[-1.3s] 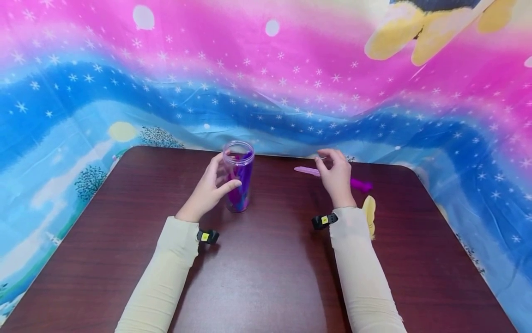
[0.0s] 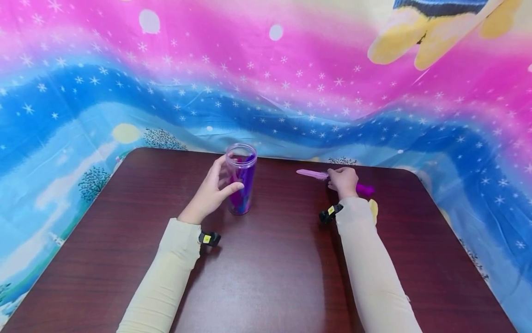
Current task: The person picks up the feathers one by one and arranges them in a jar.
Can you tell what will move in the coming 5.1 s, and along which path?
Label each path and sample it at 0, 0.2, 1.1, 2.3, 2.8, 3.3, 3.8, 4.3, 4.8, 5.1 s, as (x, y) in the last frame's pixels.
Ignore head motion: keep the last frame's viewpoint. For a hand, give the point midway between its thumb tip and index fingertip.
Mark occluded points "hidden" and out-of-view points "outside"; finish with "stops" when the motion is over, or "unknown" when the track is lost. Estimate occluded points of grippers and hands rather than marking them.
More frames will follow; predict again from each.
right hand: (334, 171) (332, 173) (325, 176) (324, 176) (326, 178) (326, 180) (327, 179) (323, 178) stops

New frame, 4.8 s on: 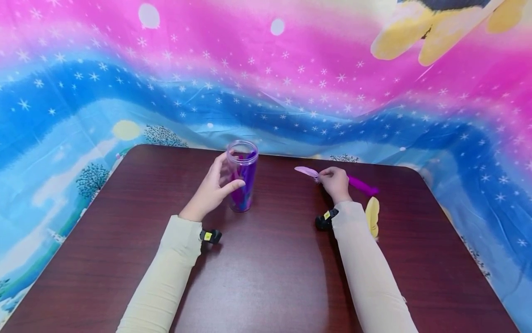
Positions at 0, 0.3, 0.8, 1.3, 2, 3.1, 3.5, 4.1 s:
light pink feather: (309, 172) (310, 171) (307, 168) (305, 160) (301, 151) (291, 139) (289, 134) (282, 129)
right hand: (323, 175) (322, 173) (319, 169) (319, 161) (315, 151) (308, 138) (307, 133) (303, 129)

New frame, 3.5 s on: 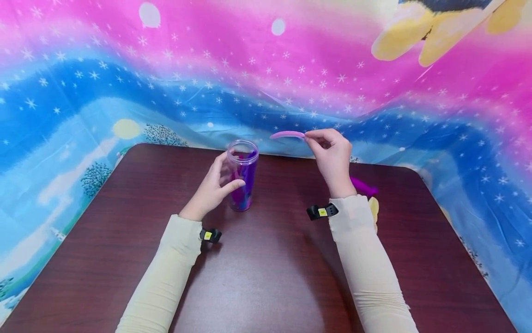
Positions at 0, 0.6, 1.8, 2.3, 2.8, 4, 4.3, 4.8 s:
light pink feather: (289, 134) (283, 129) (263, 136) (253, 141) (243, 148) (237, 166) hidden hidden
right hand: (308, 134) (303, 129) (282, 134) (272, 135) (259, 140) (243, 149) (246, 149) (251, 151)

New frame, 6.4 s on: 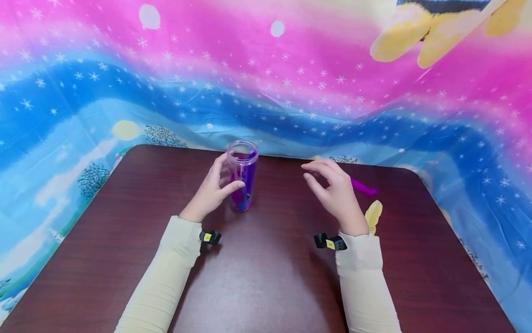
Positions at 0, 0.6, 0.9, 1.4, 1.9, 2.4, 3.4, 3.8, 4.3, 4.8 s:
right hand: (307, 171) (339, 170) (352, 171) (367, 175) (375, 180) (384, 185) (384, 200) (383, 203) stops

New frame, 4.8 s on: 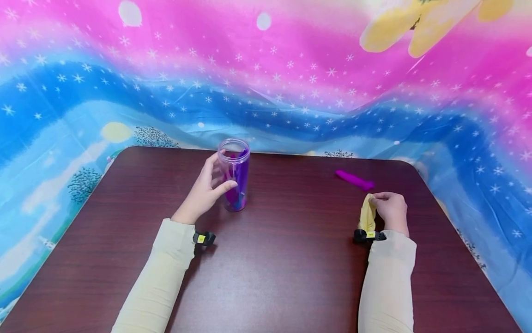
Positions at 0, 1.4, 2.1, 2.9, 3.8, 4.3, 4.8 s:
yellow feather: (367, 215) (372, 208) (374, 204) (367, 196) (360, 191) (354, 189) (348, 185)
right hand: (376, 199) (381, 192) (384, 184) (381, 171) (374, 164) (367, 162) (363, 160)

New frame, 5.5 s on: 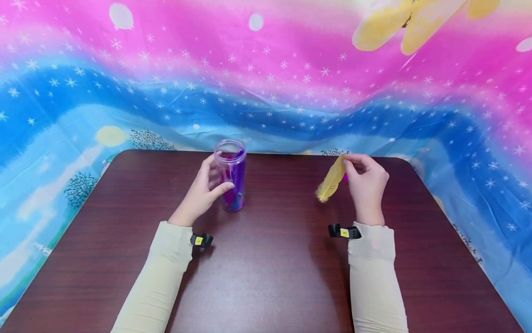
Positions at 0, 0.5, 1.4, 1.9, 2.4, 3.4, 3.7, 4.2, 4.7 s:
yellow feather: (332, 179) (322, 180) (305, 179) (297, 177) (292, 175) (289, 148) (288, 140) (284, 127) (271, 119)
right hand: (349, 156) (338, 157) (321, 157) (314, 156) (309, 154) (309, 123) (308, 113) (304, 100) (290, 90)

